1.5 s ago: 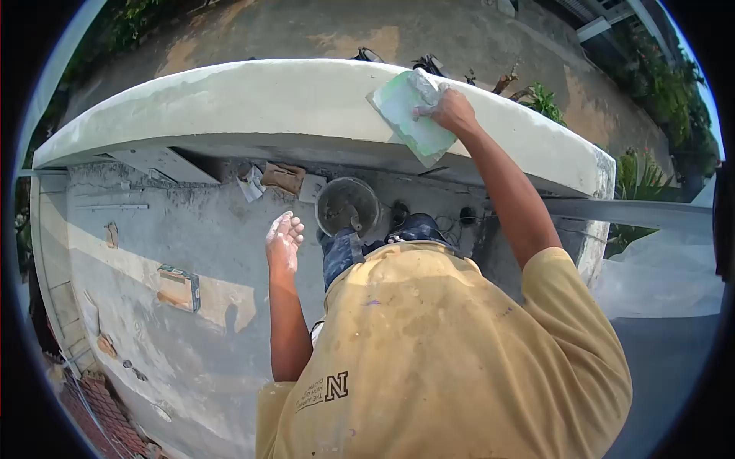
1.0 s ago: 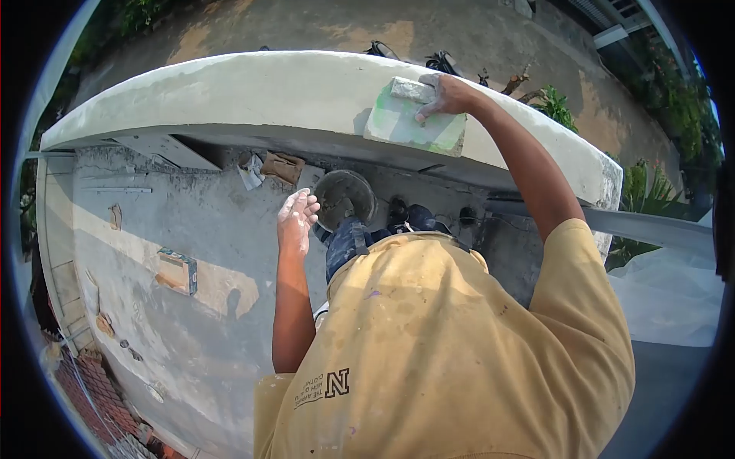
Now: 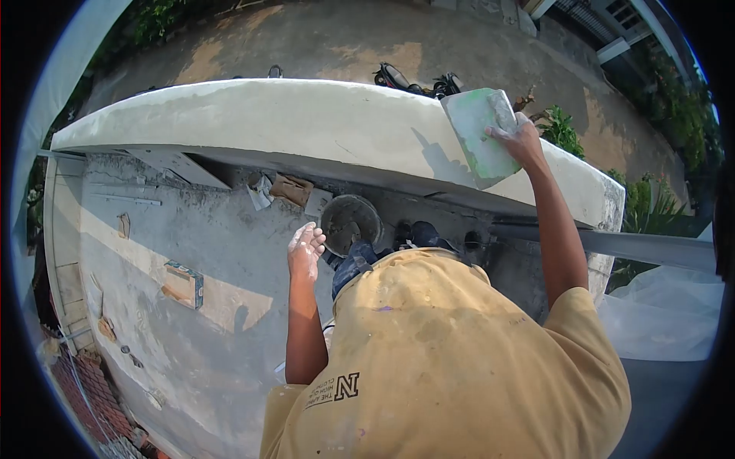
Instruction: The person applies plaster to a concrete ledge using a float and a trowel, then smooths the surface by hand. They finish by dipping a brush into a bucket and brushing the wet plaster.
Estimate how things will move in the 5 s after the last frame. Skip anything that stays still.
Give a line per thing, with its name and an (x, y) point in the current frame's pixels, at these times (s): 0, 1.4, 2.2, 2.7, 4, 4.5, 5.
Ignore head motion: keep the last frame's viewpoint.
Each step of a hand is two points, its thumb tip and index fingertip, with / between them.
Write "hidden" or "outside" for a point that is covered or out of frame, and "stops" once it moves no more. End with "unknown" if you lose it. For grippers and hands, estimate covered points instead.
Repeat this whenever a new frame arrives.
green plastering float: (482, 134) (224, 284) (253, 297) (271, 274) (305, 264) (440, 261) (478, 213)
pointed trowel with wooden handle: (353, 229) (353, 229) (347, 232) (343, 250) (356, 214) stops
left hand: (308, 227)/(313, 224) (233, 289)/(228, 287) (250, 302)/(251, 300) (262, 275)/(267, 272) (285, 271)/(300, 256) (388, 289)/(414, 269) (454, 222)/(464, 189)
right hand: (488, 130)/(504, 124) (311, 284)/(309, 268) (349, 249)/(355, 247) (354, 265)/(356, 265) (317, 301)/(319, 287) (459, 305)/(452, 291) (495, 231)/(507, 207)

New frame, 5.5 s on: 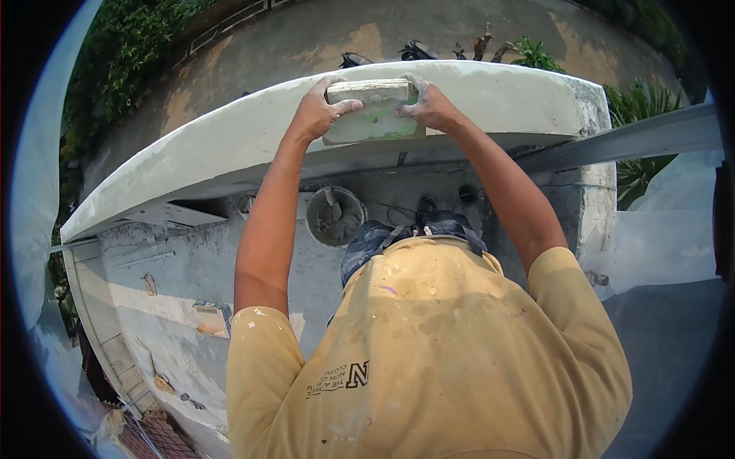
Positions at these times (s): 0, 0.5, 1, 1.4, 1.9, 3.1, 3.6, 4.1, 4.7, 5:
green plastering float: (370, 109) (375, 95) (378, 79) (422, 105) (450, 102) (493, 100) (526, 97) (546, 96) (554, 82) (551, 106)
left hand: (360, 106)/(339, 81) (358, 97)/(344, 70) (358, 82)/(351, 59) (406, 102)/(395, 75) (436, 103)/(420, 76) (483, 98)/(471, 74) (517, 89)/(505, 66) (542, 85)/(533, 63) (548, 71)/(541, 52) (544, 94)/(534, 73)
right hand: (395, 111)/(398, 83) (396, 99)/(402, 70) (395, 84)/(400, 57) (443, 107)/(448, 80) (470, 107)/(466, 82) (511, 111)/(509, 75) (538, 102)/(536, 68) (559, 97)/(557, 68) (563, 91)/(559, 60) (558, 105)/(553, 76)

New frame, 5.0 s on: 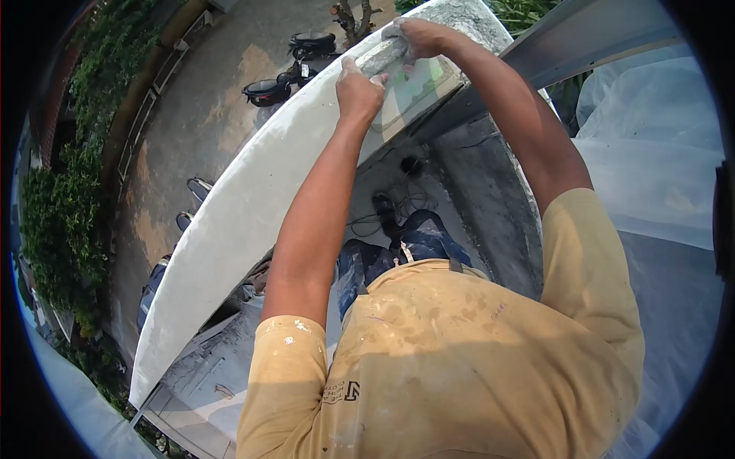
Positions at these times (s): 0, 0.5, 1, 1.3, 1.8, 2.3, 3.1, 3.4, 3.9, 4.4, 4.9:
green plastering float: (402, 78) (349, 77) (253, 305) (246, 359) (308, 353) (320, 342) (305, 327) (296, 330) (269, 357) (314, 339) (419, 66)
pointed trowel with wooden handle: (303, 260) (303, 260) (303, 260) (303, 260) (303, 260) (313, 267) (321, 297) (324, 293) (310, 280) (297, 268) (297, 268)
left hand: (382, 75)/(355, 60) (326, 121)/(319, 90) (286, 339)/(285, 310) (259, 383)/(253, 362) (302, 366)/(303, 355) (314, 350)/(318, 343) (294, 333)/(298, 326) (284, 340)/(286, 329) (260, 372)/(263, 351) (307, 372)/(316, 341) (213, 258)/(200, 252)
right hand: (412, 67)/(385, 36) (389, 55)/(359, 53) (279, 342)/(270, 308) (279, 383)/(262, 364) (308, 291)/(301, 284) (310, 279)/(314, 272) (335, 316)/(329, 305) (348, 315)/(334, 308) (298, 379)/(291, 363) (317, 368)/(321, 337) (415, 70)/(434, 59)

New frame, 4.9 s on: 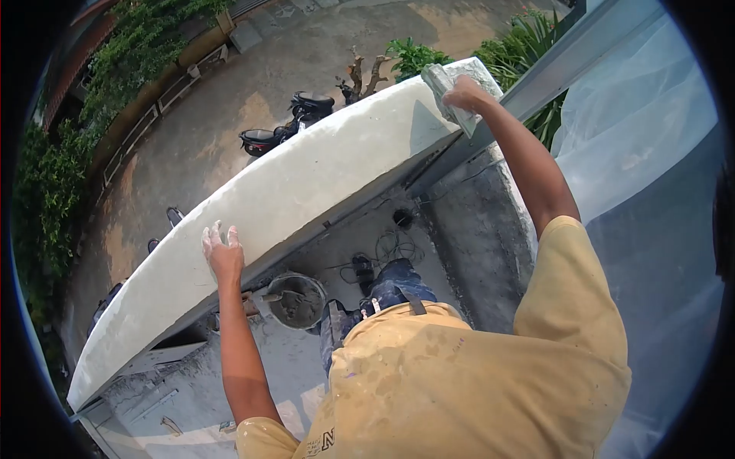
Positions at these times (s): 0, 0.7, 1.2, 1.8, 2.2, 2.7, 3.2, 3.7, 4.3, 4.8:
green plastering float: (449, 99) (441, 101) (436, 102) (419, 113) (421, 116) (408, 134) (360, 158) (215, 250) (358, 161) (295, 201)
left hand: (230, 230)/(215, 223) (232, 236)/(215, 223) (234, 237)/(215, 225) (237, 236)/(214, 225) (240, 235)/(215, 225) (241, 235)/(215, 225) (189, 318)/(192, 296) (278, 356)/(290, 360) (275, 371)/(280, 376) (277, 347)/(282, 353)
right hand: (448, 99)/(459, 96) (437, 102)/(446, 100) (434, 104)/(442, 96) (411, 115)/(425, 110) (414, 117)/(427, 113) (400, 131)/(413, 129) (348, 159)/(364, 150) (211, 261)/(218, 246) (368, 152)/(366, 148) (318, 183)/(306, 177)

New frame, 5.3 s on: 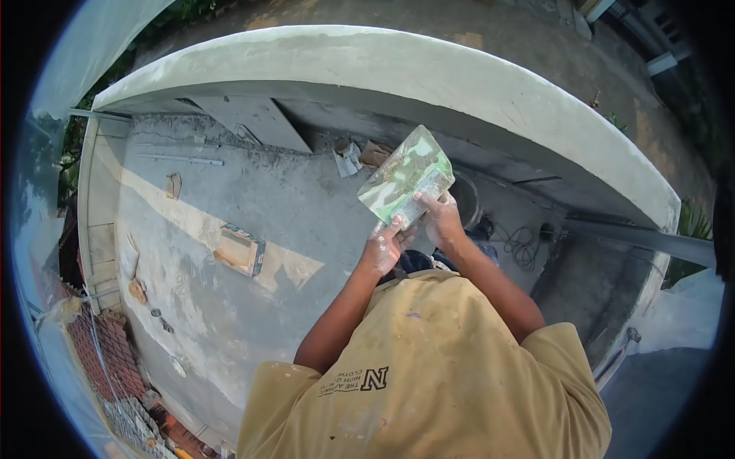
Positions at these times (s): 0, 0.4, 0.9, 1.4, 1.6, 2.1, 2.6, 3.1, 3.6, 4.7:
green plastering float: (407, 179) (388, 220) (383, 261) (394, 233) (410, 225) (432, 222) (431, 218) (445, 239) (430, 228) (423, 227)
pointed trowel with wooden handle: (440, 189) (440, 189) (442, 191) (458, 218) (462, 241) (463, 211) (470, 238) (468, 229) (497, 240) (462, 214)
left hand: (396, 217)/(405, 209) (378, 235)/(380, 229) (372, 270)/(374, 269) (374, 219)/(386, 220) (393, 202)/(406, 209) (418, 196)/(428, 206) (418, 193)/(427, 202) (427, 210)/(439, 216) (418, 205)/(432, 211) (417, 200)/(424, 208)
right hand: (419, 194)/(422, 179) (421, 234)/(420, 225) (433, 187)/(434, 181) (470, 252)/(470, 245) (476, 283)/(480, 260) (473, 247)/(475, 230) (494, 282)/(492, 257) (482, 276)/(484, 254) (502, 293)/(502, 276) (473, 254)/(476, 231)

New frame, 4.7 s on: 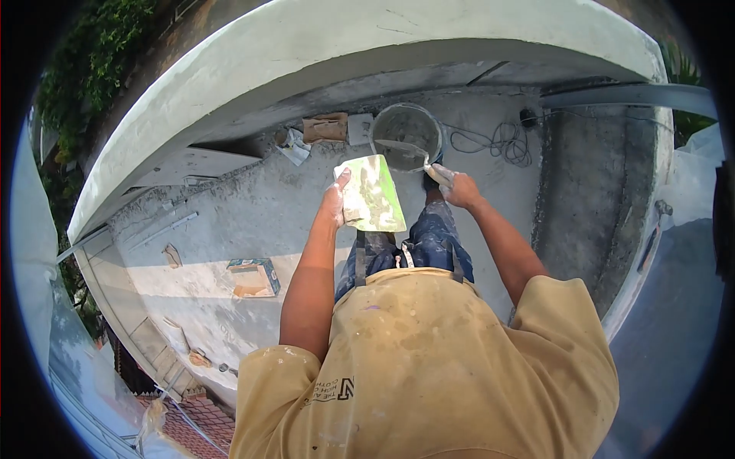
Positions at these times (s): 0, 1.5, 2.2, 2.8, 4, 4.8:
green plastering float: (370, 194) (282, 219) (179, 240) (188, 205) (180, 139) (184, 137)
pointed trowel with wooden handle: (411, 154) hidden (343, 154) stops
left hand: (347, 171)/(362, 172) (270, 257)/(287, 233) (188, 262)/(194, 258) (156, 228)/(162, 225) (150, 133)/(155, 117) unknown
right hand: (444, 190)/(436, 164) (294, 259)/(298, 215) (183, 246)/(184, 232) (183, 213)/(195, 202) (171, 145)/(182, 142) (176, 143)/(186, 140)

